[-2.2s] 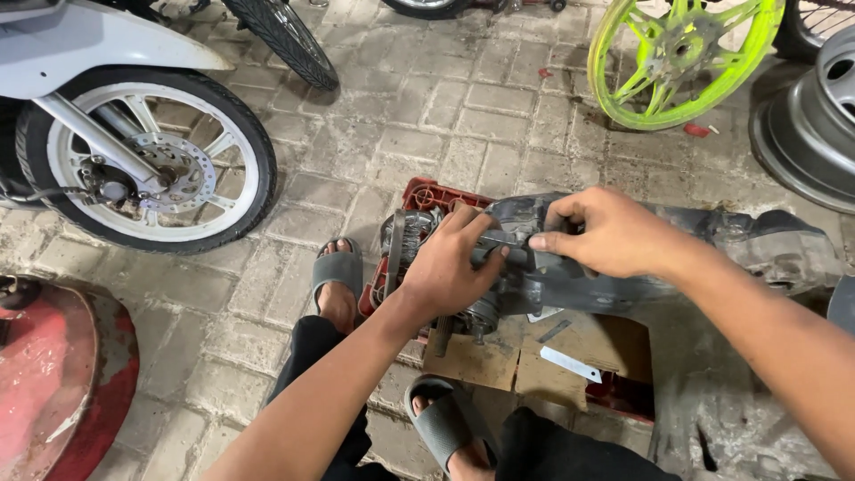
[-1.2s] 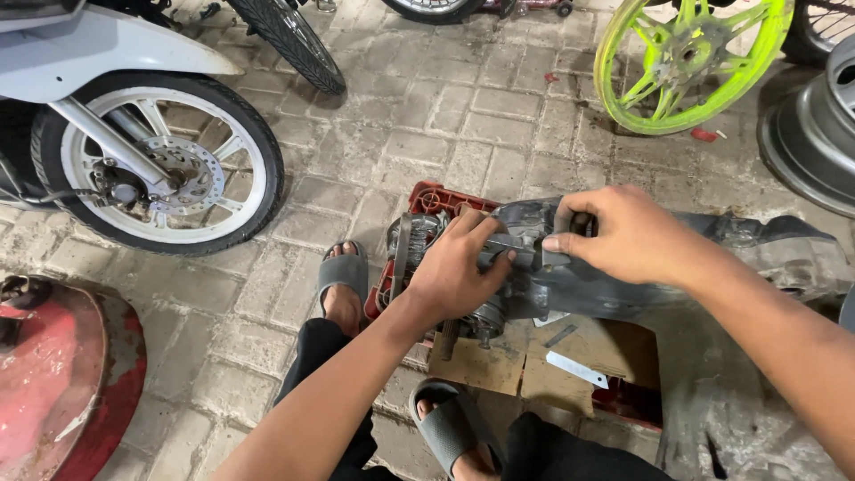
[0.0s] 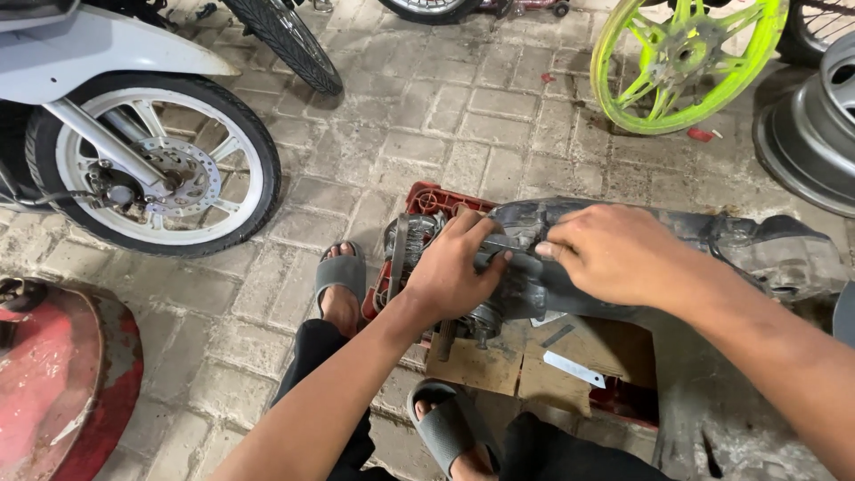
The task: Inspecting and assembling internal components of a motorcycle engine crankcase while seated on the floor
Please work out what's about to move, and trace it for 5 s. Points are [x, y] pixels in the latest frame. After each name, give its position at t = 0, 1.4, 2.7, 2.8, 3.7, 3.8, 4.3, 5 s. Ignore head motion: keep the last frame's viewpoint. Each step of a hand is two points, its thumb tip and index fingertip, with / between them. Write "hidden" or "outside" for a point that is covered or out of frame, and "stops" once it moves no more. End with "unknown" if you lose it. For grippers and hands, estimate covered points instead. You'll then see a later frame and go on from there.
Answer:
right hand: [556, 240]/[563, 262] [553, 257]/[569, 262] [552, 253]/[565, 263] [551, 253]/[568, 265] [538, 294]/[549, 309] [533, 258]/[540, 266] [540, 274]/[558, 262] [545, 264]/[556, 257]

